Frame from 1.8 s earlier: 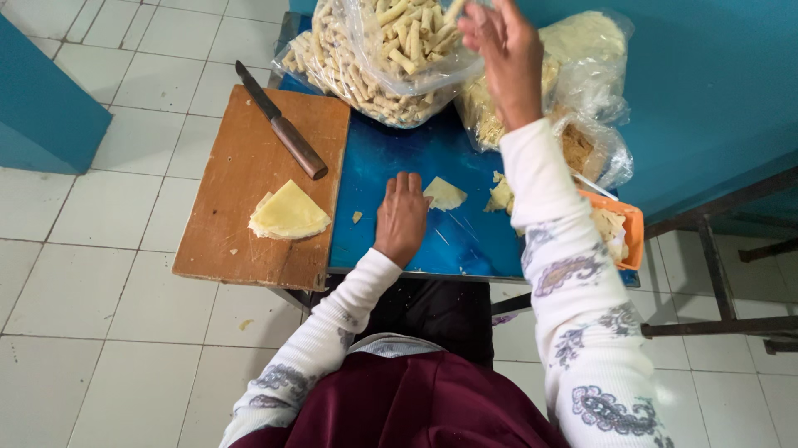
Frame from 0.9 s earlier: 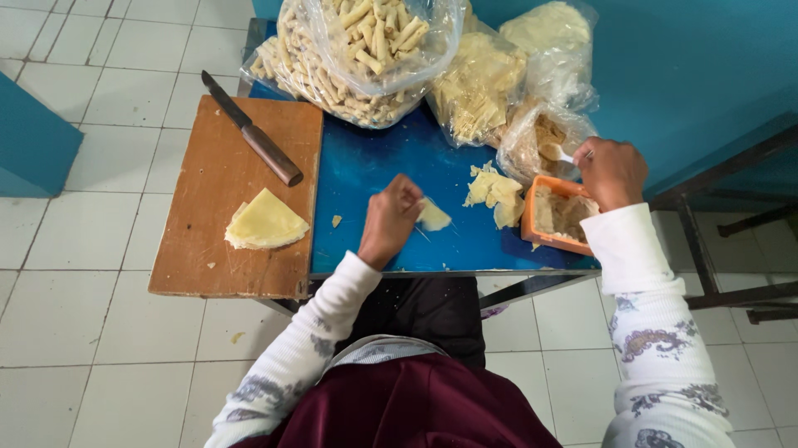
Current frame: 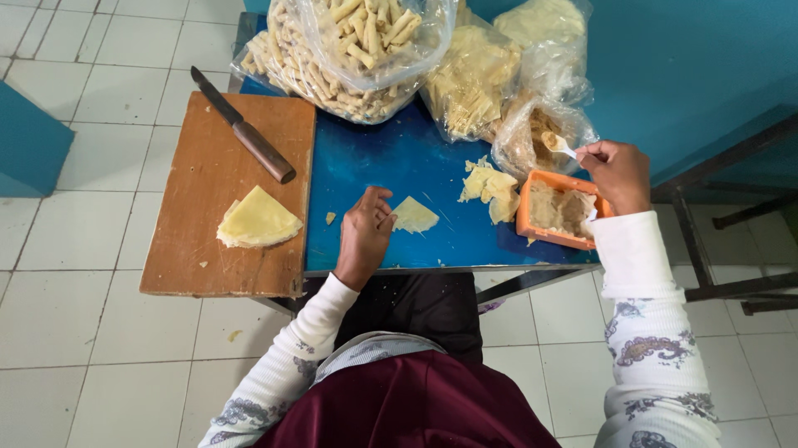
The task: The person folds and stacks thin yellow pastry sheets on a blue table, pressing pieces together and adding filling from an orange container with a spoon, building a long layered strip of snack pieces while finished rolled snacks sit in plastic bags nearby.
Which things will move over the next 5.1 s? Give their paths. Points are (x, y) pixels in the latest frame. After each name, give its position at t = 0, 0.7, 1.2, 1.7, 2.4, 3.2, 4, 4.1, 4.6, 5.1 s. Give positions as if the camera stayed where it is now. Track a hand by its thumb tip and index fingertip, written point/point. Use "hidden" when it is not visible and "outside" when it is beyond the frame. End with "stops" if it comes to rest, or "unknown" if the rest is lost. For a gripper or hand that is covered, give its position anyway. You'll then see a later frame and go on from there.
white plastic spoon: (566, 148) (435, 215) (441, 214) (439, 211) (539, 166) (562, 158) stops
left hand: (393, 217)/(389, 194) (398, 215)/(391, 193) (401, 213)/(396, 190) (407, 210)/(401, 189) (410, 210)/(403, 190) (416, 236)/(412, 210) (414, 210)/(413, 207) (410, 203)/(412, 201) (407, 212)/(403, 214) (415, 219)/(406, 209)
right hand: (574, 149)/(574, 144) (447, 216)/(448, 215) (457, 214)/(457, 210) (456, 212)/(455, 209) (550, 170)/(550, 168) (438, 218)/(441, 212) (422, 204)/(430, 204) (421, 205)/(427, 203) (419, 220)/(421, 212) (418, 216)/(420, 207)

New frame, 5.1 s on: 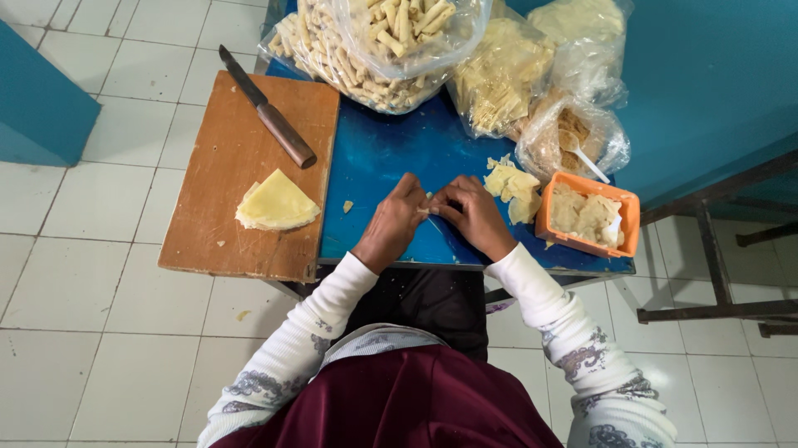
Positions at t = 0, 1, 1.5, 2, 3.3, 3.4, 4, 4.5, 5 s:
stack of yellow pastry sheets: (277, 203) (277, 203) (277, 203) (284, 201) (405, 206) (406, 205) (399, 209) (391, 208) (396, 201)
thin yellow pastry sheet: hidden hidden hidden hidden hidden hidden (415, 201) (463, 154) (429, 157)
left hand: (430, 214)/(422, 203) (421, 204)/(422, 194) (403, 197)/(403, 180) (280, 212)/(251, 195) (408, 209)/(400, 189) (410, 208)/(401, 192) (407, 208)/(397, 192) (392, 204)/(381, 191) (398, 196)/(387, 183)
right hand: (433, 211)/(436, 202) (437, 202)/(436, 197) (442, 202)/(434, 186) (441, 31)/(445, 28) (431, 201)/(428, 203) (430, 201)/(427, 203) (430, 206)/(428, 209) (476, 152)/(472, 149) (429, 192)/(427, 176)

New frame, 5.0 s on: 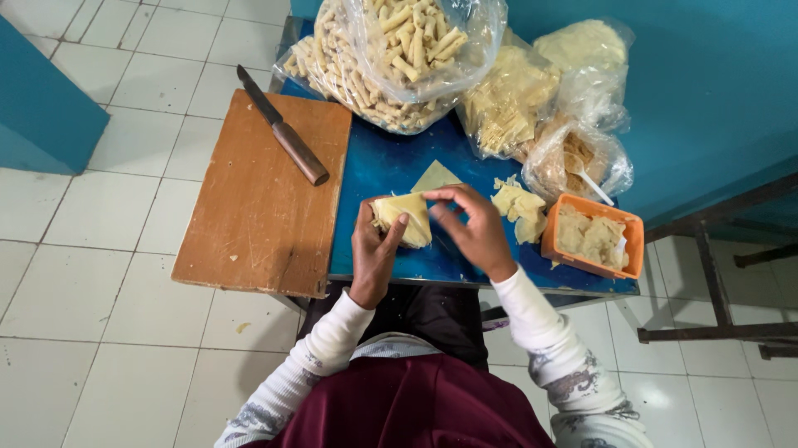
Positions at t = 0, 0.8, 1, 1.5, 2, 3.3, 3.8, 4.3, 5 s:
stack of yellow pastry sheets: (403, 218) (394, 216) (393, 217) (397, 216) (403, 221) (388, 227) (397, 222) (398, 219) (400, 231)
thin yellow pastry sheet: hidden hidden hidden hidden (414, 213) (437, 190) stops
left hand: (405, 213)/(393, 200) (391, 214)/(380, 202) (392, 214)/(381, 202) (399, 211)/(387, 202) (405, 212)/(395, 203) (373, 212)/(372, 212) (377, 210)/(380, 210) (383, 214)/(388, 208) (411, 225)/(391, 213)
right hand: (435, 209)/(433, 194) (435, 178)/(435, 174) (436, 199)/(435, 192) (407, 228)/(412, 210) (425, 214)/(418, 204) (446, 210)/(434, 193) (442, 208)/(436, 196) (408, 233)/(415, 218) (432, 227)/(423, 228)

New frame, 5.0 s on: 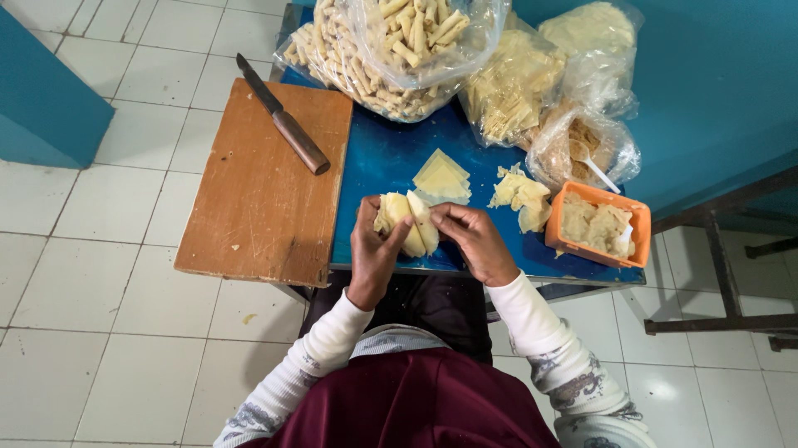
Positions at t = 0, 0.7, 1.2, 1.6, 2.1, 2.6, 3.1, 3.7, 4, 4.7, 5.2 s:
thin yellow pastry sheet: (423, 218) (420, 222) (453, 214) (439, 192) (442, 191) (442, 191) hidden hidden hidden hidden hidden
thin yellow pastry sheet: hidden hidden hidden hidden hidden (416, 211) (454, 199) (441, 199) (442, 195) hidden hidden
left hand: (414, 215)/(393, 203) (416, 221)/(401, 207) (391, 218)/(383, 209) (386, 217)/(375, 208) (382, 208)/(383, 204) (410, 215)/(394, 204) (395, 217)/(381, 205) (389, 215)/(375, 205) (402, 212)/(386, 203) (380, 217)/(371, 210) (373, 212)/(377, 207)
right hand: (435, 217)/(426, 218) (431, 219)/(425, 223) (481, 197)/(475, 194) (447, 206)/(443, 199) (437, 214)/(440, 197) (420, 219)/(421, 218) (476, 187)/(473, 185) (442, 221)/(442, 214) (425, 226)/(431, 207) (467, 192)/(464, 188) (441, 232)/(440, 217)

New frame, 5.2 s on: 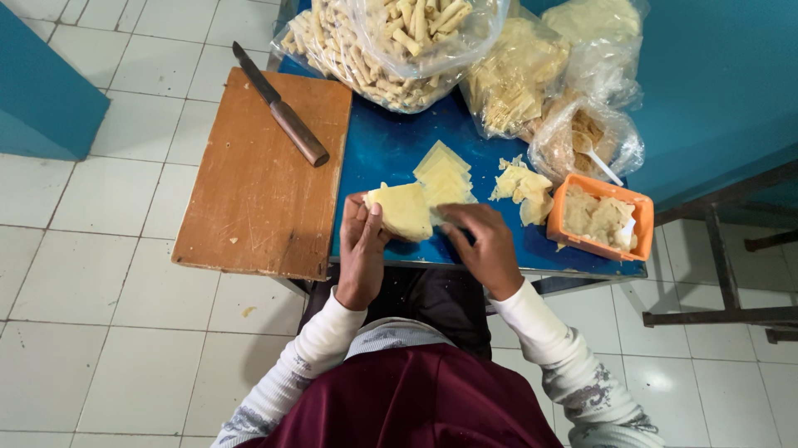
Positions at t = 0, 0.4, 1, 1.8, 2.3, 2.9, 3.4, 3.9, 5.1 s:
stack of yellow pastry sheets: (400, 210) (407, 216) (391, 221) (397, 211) (406, 218) (407, 226) (406, 223) (392, 222) (398, 226)
thin yellow pastry sheet: hidden (415, 205) (458, 194) (447, 210) (446, 206) (446, 206) (446, 206) (446, 206) hidden
thin yellow pastry sheet: hidden hidden hidden hidden (413, 206) (426, 223) (420, 217) (488, 191) hidden
left hand: (372, 205)/(377, 200) (400, 212)/(395, 201) (388, 212)/(375, 204) (365, 205)/(373, 200) (390, 210)/(390, 207) (416, 219)/(400, 208) (419, 221)/(399, 207) (382, 215)/(371, 207) (403, 211)/(383, 206)
right hand: (442, 225)/(441, 210) (421, 217)/(424, 211) (485, 183)/(479, 181) (447, 237)/(441, 222) (416, 222)/(420, 215) (437, 216)/(429, 222) (431, 221)/(424, 224) (497, 196)/(491, 194) (431, 219)/(432, 216)

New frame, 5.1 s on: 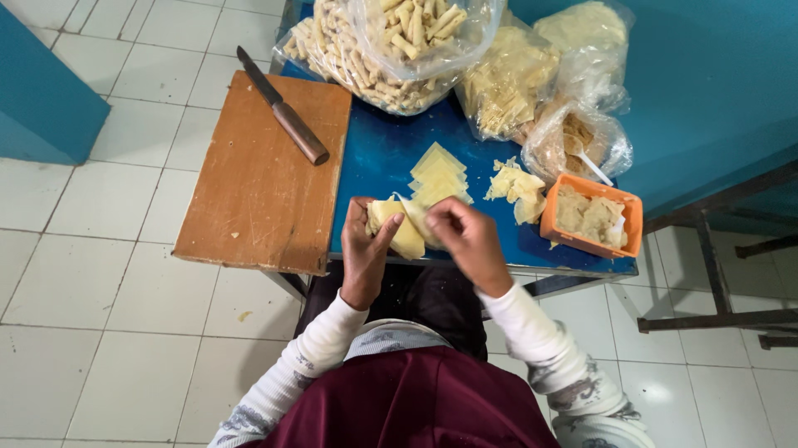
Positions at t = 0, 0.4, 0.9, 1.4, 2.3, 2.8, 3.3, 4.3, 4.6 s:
stack of yellow pastry sheets: (395, 227) (382, 219) (387, 217) (407, 218) (407, 229) (405, 230) (410, 233) (395, 231) (318, 203)
thin yellow pastry sheet: (420, 218) (438, 229) (440, 229) hidden hidden hidden hidden hidden hidden
thin yellow pastry sheet: hidden hidden hidden hidden (417, 220) (417, 221) (418, 222) (450, 222) (437, 232)
left hand: (400, 212)/(381, 207) (369, 204)/(360, 204) (356, 202)/(365, 205) (386, 210)/(390, 209) (419, 228)/(401, 212) (416, 230)/(396, 215) (420, 233)/(405, 215) (384, 236)/(374, 209) (308, 215)/(296, 180)
right hand: (428, 219)/(428, 217) (456, 226)/(453, 223) (448, 258)/(448, 249) (412, 243)/(423, 218) (431, 229)/(425, 232) (428, 233)/(424, 232) (423, 237)/(424, 235) (478, 218)/(477, 211) (465, 234)/(463, 230)

